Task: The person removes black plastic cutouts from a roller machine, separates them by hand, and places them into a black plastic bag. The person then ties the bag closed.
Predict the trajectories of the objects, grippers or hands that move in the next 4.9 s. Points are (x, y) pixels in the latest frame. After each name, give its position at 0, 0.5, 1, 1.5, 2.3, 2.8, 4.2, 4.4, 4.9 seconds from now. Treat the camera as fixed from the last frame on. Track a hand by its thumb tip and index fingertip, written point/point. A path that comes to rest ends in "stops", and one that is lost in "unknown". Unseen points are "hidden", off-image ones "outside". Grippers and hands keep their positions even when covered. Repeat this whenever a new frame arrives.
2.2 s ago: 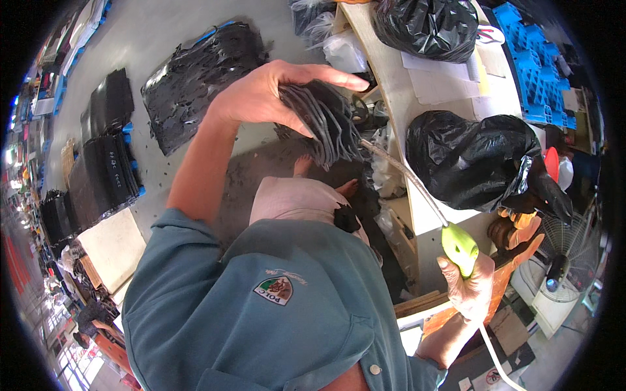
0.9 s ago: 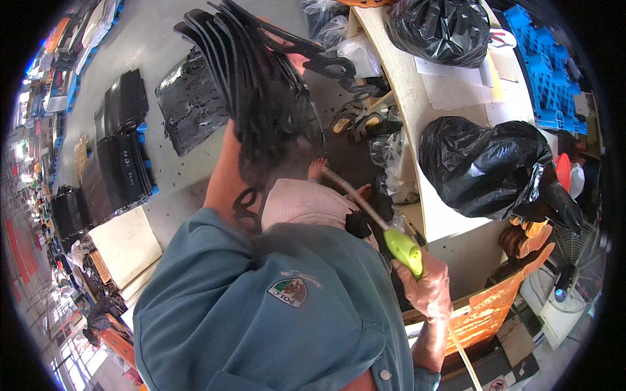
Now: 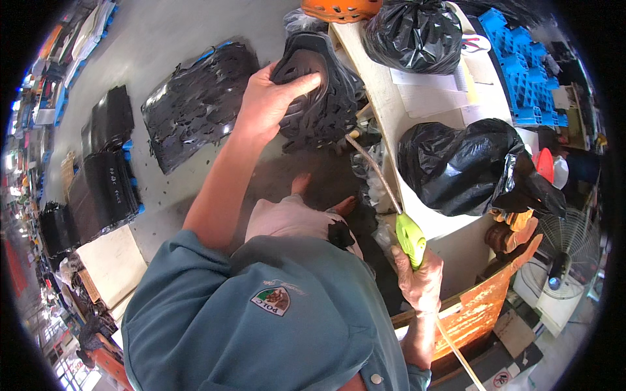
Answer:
stack of black plastic cutouts: (319, 96) (335, 101) (362, 146) (450, 202) (472, 210) (480, 174) (490, 183) (489, 153) (500, 147)
green air blow gun: (411, 239) (393, 237) (427, 258) (457, 277) stops
black plastic bag: (462, 166) (462, 166) (462, 166) (462, 166) (461, 142) (448, 151) (458, 140) (436, 182) (439, 178)
left hand: (318, 80)/(312, 68) (339, 99)/(334, 85) (362, 154)/(364, 133) (460, 209)/(460, 188) (464, 131)/(454, 129) (458, 114)/(475, 129) (455, 99)/(451, 111) (452, 124)/(456, 138) (455, 122)/(464, 139)
right hand: (393, 248)/(400, 237) (388, 248)/(397, 245) (368, 250)/(418, 210) (383, 242)/(430, 192) (498, 199)/(484, 183) (516, 179)/(515, 168) (534, 176)/(532, 160) (526, 163)/(527, 149) (538, 168)/(538, 153)

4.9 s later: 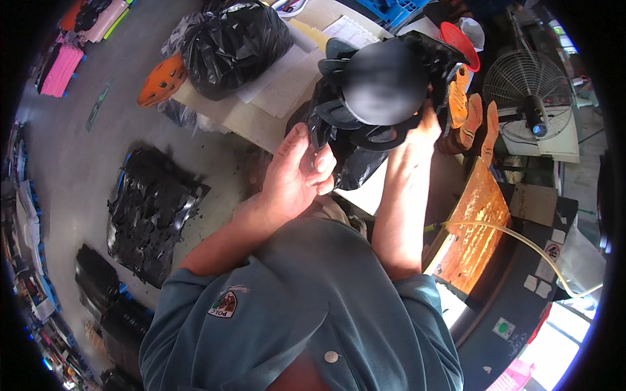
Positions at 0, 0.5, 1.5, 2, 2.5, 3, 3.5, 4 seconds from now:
black plastic bag: (347, 156) (353, 123) (364, 128) (409, 96) (320, 102) (354, 116) (356, 113) (354, 143)
black plastic bag: (237, 49) (237, 49) (237, 49) (237, 49) (237, 49) (242, 44) (245, 50) (264, 80)
left hand: (294, 129)/(316, 135) (332, 161)/(354, 171) (301, 109)/(319, 108) (381, 29)/(401, 41) (377, 41)/(379, 39) (229, 33)/(202, 8) outside (383, 24)/(369, 58)
right hand: (433, 75)/(421, 62) (388, 105)/(387, 97) (450, 74)/(444, 67) (476, 33)/(469, 14) (387, 75)/(388, 25) (409, 85)/(418, 61) (456, 69)/(449, 59) (421, 35)/(398, 32)

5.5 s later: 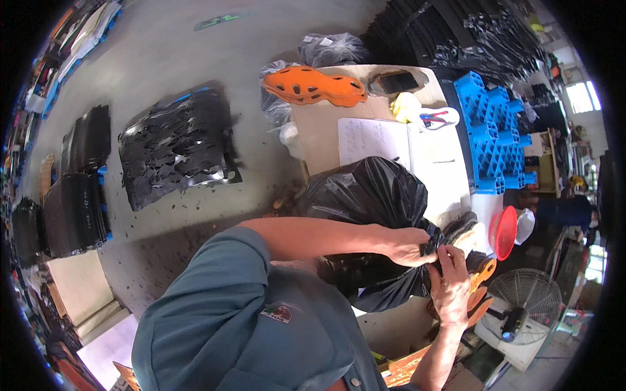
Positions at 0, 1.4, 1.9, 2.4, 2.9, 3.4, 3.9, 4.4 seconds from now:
black plastic bag: (386, 282) (391, 273) (383, 273) (383, 279) (377, 275) (375, 272) (377, 277) (389, 272)
black plastic bag: (367, 200) (368, 187) (369, 193) (363, 197) (365, 196) stops
left hand: (433, 264)/(422, 262) (400, 236)/(402, 237) (411, 247)/(421, 244) (398, 261)/(392, 253) (413, 240)/(414, 232) (401, 250)/(413, 227) (401, 248)/(399, 243) (398, 243)/(399, 240)
right hand: (435, 266)/(440, 248) (422, 224)/(406, 233) (432, 226)/(417, 222) (423, 222)/(426, 233) (428, 248)/(431, 249) (412, 239)/(417, 236) (420, 249)/(420, 239) (405, 251)/(413, 239)

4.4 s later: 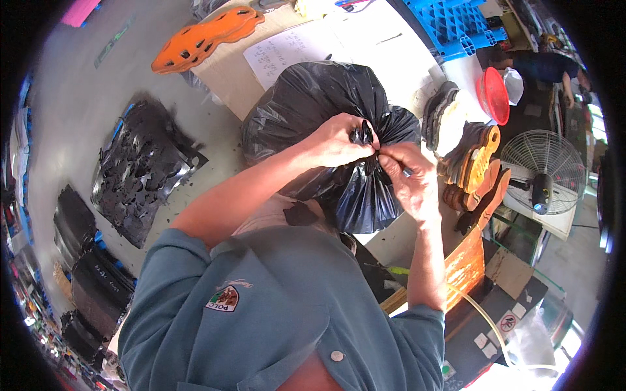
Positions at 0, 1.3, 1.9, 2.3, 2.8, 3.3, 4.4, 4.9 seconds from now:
black plastic bag: (374, 191) (370, 194) (371, 194) (367, 199) (372, 187) (381, 187) (201, 196) (223, 184)
black plastic bag: (313, 117) (313, 111) (309, 116) (317, 115) (305, 111) (311, 115) (142, 198) (180, 177)
left hand: (369, 153)/(371, 148) (357, 137)/(372, 131) (353, 154)/(367, 151) (365, 172)/(371, 169) (364, 150)/(372, 134) (363, 176)/(375, 160) (184, 240)/(181, 222) (192, 208)/(199, 192)
right hand: (382, 159)/(385, 141) (366, 139)/(374, 132) (370, 135)/(368, 134) (383, 135)/(382, 136) (420, 160)/(414, 155) (411, 208)/(399, 199) (262, 190)/(264, 189) (323, 160)/(341, 144)

